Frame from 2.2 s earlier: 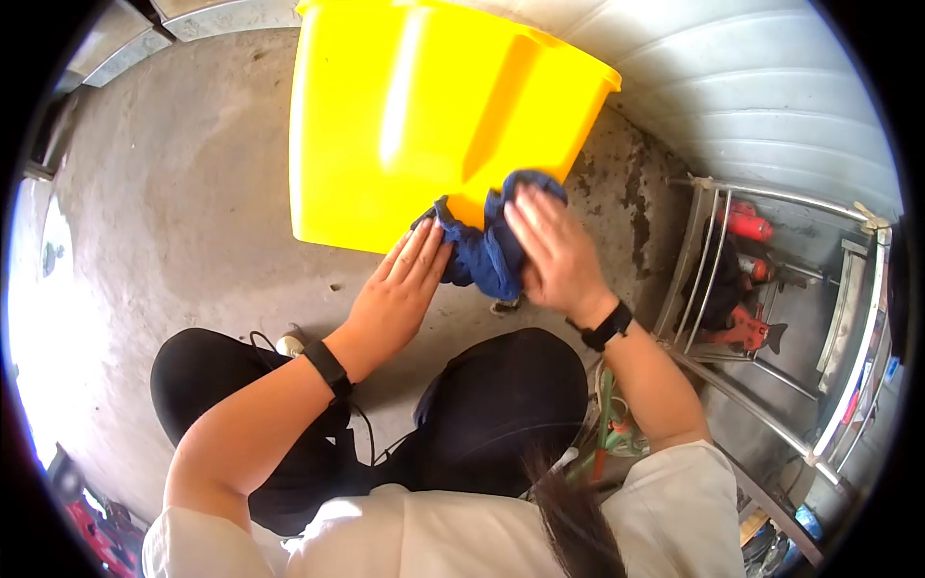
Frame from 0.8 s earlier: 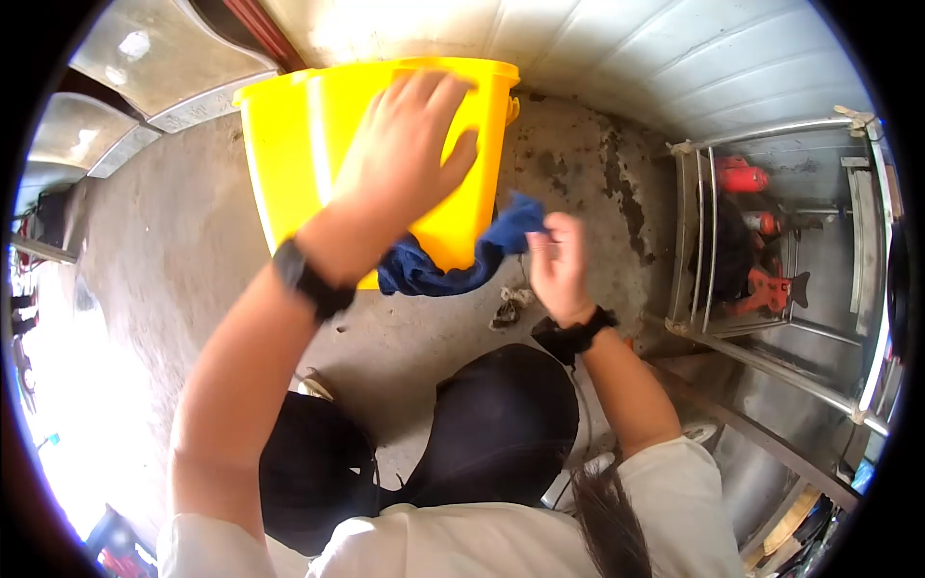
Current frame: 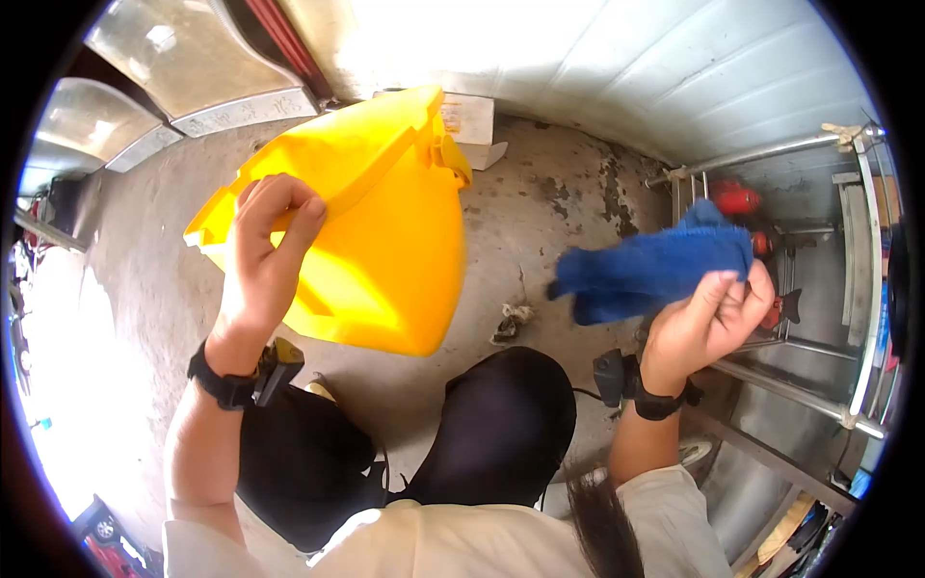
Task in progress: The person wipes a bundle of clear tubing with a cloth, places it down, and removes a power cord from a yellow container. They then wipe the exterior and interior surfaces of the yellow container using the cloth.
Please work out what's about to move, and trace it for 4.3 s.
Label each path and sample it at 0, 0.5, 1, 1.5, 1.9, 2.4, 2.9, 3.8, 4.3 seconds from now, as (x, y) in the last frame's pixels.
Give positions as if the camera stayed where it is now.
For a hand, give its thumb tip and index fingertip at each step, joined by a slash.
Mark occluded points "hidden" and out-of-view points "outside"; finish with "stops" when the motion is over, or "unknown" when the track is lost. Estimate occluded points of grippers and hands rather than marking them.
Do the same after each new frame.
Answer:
yellow plastic bucket: (364, 224) (358, 240) (310, 237) (334, 226) stops
dark blue cloth: (653, 270) (677, 253) (483, 199) (520, 227) (644, 187) (312, 196) (266, 158) (402, 220) (398, 215)
left hand: (320, 207)/(311, 209) (261, 188)/(271, 208) (223, 154)/(250, 131) (249, 136)/(275, 113) (314, 222)/(299, 157) (261, 243)/(289, 239) (296, 194)/(306, 154) (362, 282)/(381, 250) (371, 289)/(401, 257)
right hand: (729, 262)/(750, 256) (849, 230)/(860, 199) (465, 125)/(466, 109) (505, 139)/(518, 129) (800, 85)/(786, 54) outside (326, 171)/(324, 129) (566, 164)/(569, 143) (504, 152)/(496, 114)

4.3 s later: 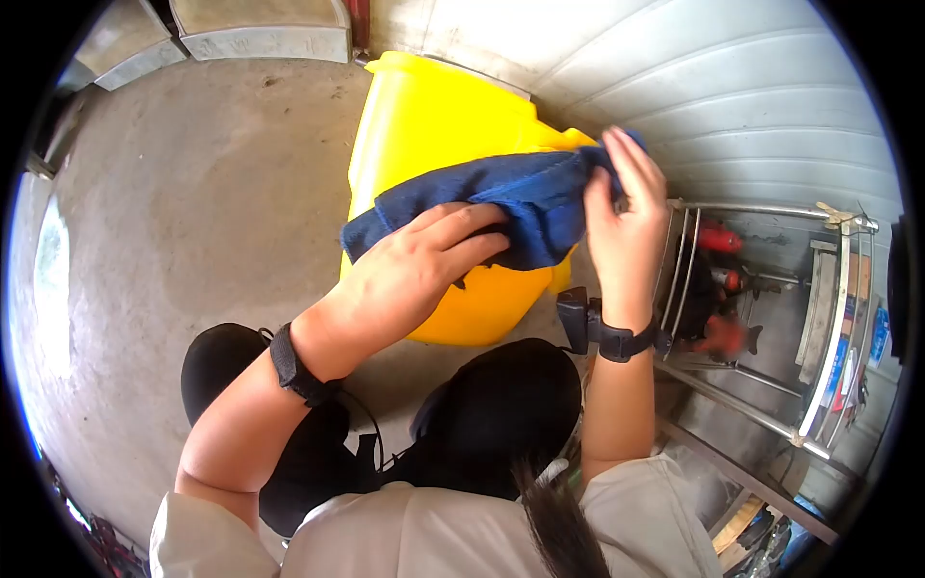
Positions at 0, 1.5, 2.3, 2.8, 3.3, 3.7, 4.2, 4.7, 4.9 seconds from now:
yellow plastic bucket: (455, 188) (455, 188) (469, 194) (464, 184) (444, 173) (433, 177) (455, 180) (474, 179) (475, 181)
dark blue cloth: (499, 199) (523, 290) (422, 240) (417, 236) (426, 267) (423, 272) (446, 261) (467, 229) (467, 226)
left hand: (452, 269)/(503, 243) (375, 296)/(403, 282) (425, 180)/(427, 143) (412, 175)/(416, 139) (464, 264)/(490, 241) (419, 212)/(440, 189) (433, 202)/(445, 174) (396, 160)/(405, 145) (392, 158)/(401, 140)
right hand: (605, 170)/(610, 135) (668, 310)/(676, 287) (631, 238)/(630, 213) (560, 129)/(553, 119) (538, 111)/(548, 109) (498, 96)/(523, 95) (461, 286)/(489, 261) (560, 261)/(590, 257) (552, 270)/(575, 265)

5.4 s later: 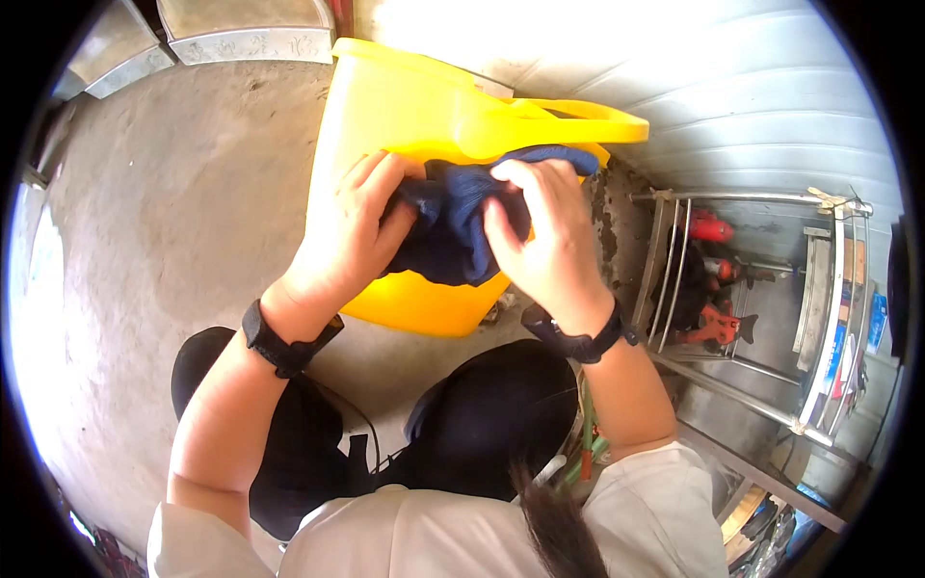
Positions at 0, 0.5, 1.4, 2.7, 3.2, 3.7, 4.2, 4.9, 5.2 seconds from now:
yellow plastic bucket: (441, 173) (463, 175) (458, 182) (442, 168) (464, 169) (444, 172) (461, 165) (435, 168) (414, 168)
dark blue cloth: (455, 220) (471, 234) (376, 219) (375, 244) (344, 258) (360, 297) (422, 310) (483, 223) (447, 246)
left hand: (397, 201)/(417, 173) (383, 210)/(395, 184) (253, 150)/(256, 130) (334, 223)/(308, 160) (369, 157)/(378, 108) (351, 152)/(332, 107) (364, 153)/(349, 107) (449, 181)/(458, 167) (417, 173)/(446, 172)
right hand: (502, 198)/(500, 171) (563, 211)/(577, 188) (455, 253)/(458, 208) (420, 172)/(401, 105) (357, 217)/(343, 188) (387, 328)/(363, 313) (471, 279)/(451, 287) (494, 197)/(528, 145) (495, 216)/(472, 179)

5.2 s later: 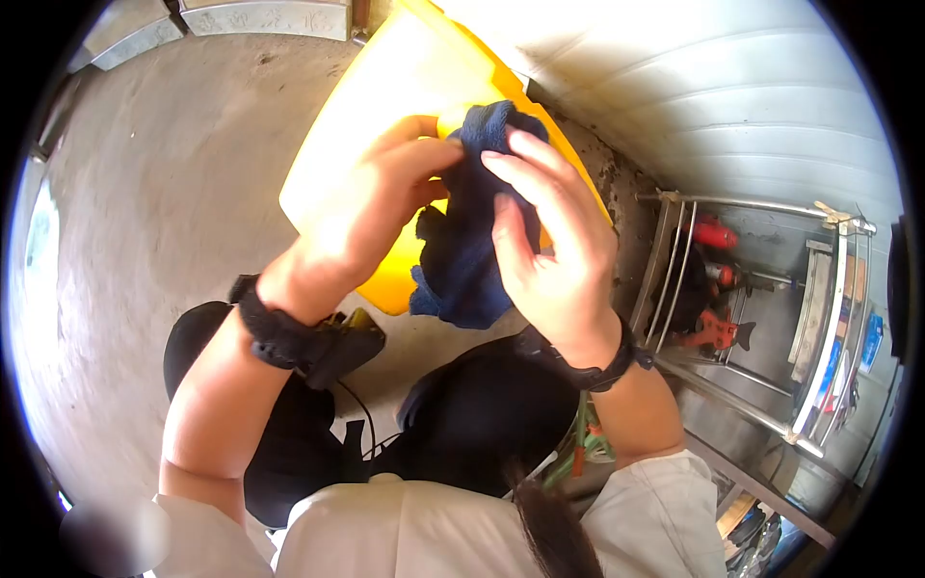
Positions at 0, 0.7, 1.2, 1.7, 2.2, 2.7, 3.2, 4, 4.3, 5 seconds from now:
yellow plastic bucket: (434, 144) (425, 163) (421, 162) (457, 138) (429, 166) (402, 148) (402, 148) (417, 157) (416, 151) (411, 160)
dark blue cloth: (470, 224) (584, 247) (550, 282) (591, 245) (586, 300) (630, 199) (417, 198) (305, 161) (313, 166) (293, 233)
left hand: (441, 147)/(469, 149) (355, 97)/(351, 133) (269, 99)/(300, 106) (316, 95)/(341, 105) (292, 132)/(306, 137) (506, 293)/(522, 201) (349, 324)/(384, 303) (312, 202)/(288, 206) (312, 203)/(290, 200) (271, 187)/(276, 179)
right hand: (520, 197)/(502, 156) (612, 223)/(606, 202) (578, 235)/(577, 218) (610, 197)/(600, 184) (618, 238)/(615, 229) (868, 171)/(818, 81) (531, 76)/(541, 24) (287, 137)/(321, 136) (285, 134)/(315, 149) (279, 193)/(306, 186)

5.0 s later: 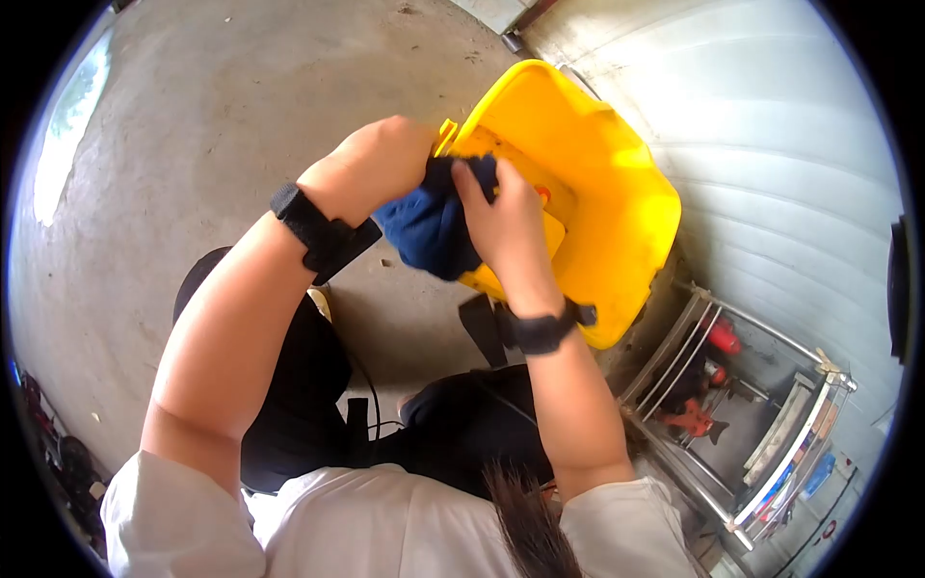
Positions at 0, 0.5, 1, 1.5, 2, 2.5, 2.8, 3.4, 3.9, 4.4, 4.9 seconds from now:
yellow plastic bucket: (556, 199) (559, 208) (544, 216) (527, 217) (527, 208) (541, 184) (536, 175) (521, 175) (520, 172) (520, 172) (532, 189)
dark blue cloth: (431, 220) (426, 219) (425, 308) (556, 335) (521, 323) (512, 271) (553, 300) (602, 289) (604, 283) (611, 279) (700, 287)
left hand: (421, 160)/(424, 153) (436, 149)/(429, 137) (461, 257)/(464, 245) (498, 361)/(505, 352) (466, 352)/(473, 342) (483, 261)/(492, 245) (524, 277)/(540, 265) (559, 309)/(576, 299) (563, 303)/(575, 294) (568, 304)/(581, 293) (504, 64)/(486, 33)
right hand: (447, 178)/(464, 180) (445, 194)/(473, 187) (441, 301)/(448, 297) (576, 332)/(582, 316) (547, 323)/(549, 292) (525, 280)/(524, 251) (588, 314)/(573, 294) (616, 260)/(635, 263) (613, 258)/(641, 254) (625, 257)/(654, 250) (745, 299)/(737, 287)

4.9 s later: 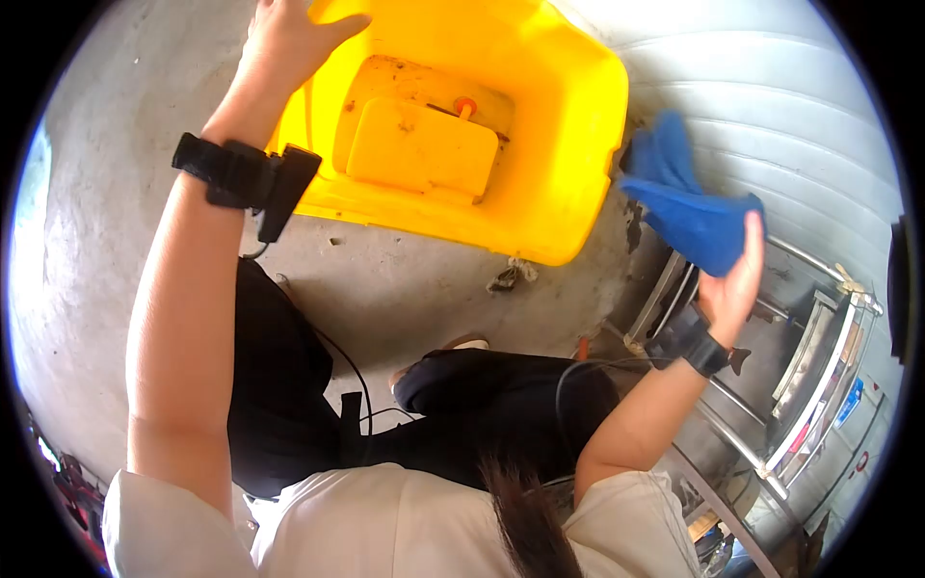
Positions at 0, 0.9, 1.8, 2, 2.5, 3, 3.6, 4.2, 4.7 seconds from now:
yellow plastic bucket: (448, 123) (473, 157) (456, 124) (459, 116) (446, 106) (448, 112) stops
dark blue cloth: (691, 202) (644, 208) (630, 181) (629, 176) (594, 189) (607, 143) (614, 154) (578, 129) (597, 119)
left hand: outside (371, 25)/(365, 13) (343, 9)/(329, 14) (372, 34)/outside (491, 260)/(501, 248) (494, 272)/(504, 257) (471, 281)/(483, 270) stops
right hand: (751, 212)/(737, 198) (653, 173)/(675, 176) (641, 160)/(656, 158) (653, 152)/(659, 153) (594, 180)/(615, 161) (595, 144)/(635, 108) (604, 150)/(645, 94) (596, 148)/(601, 123) (600, 153)/(601, 129)

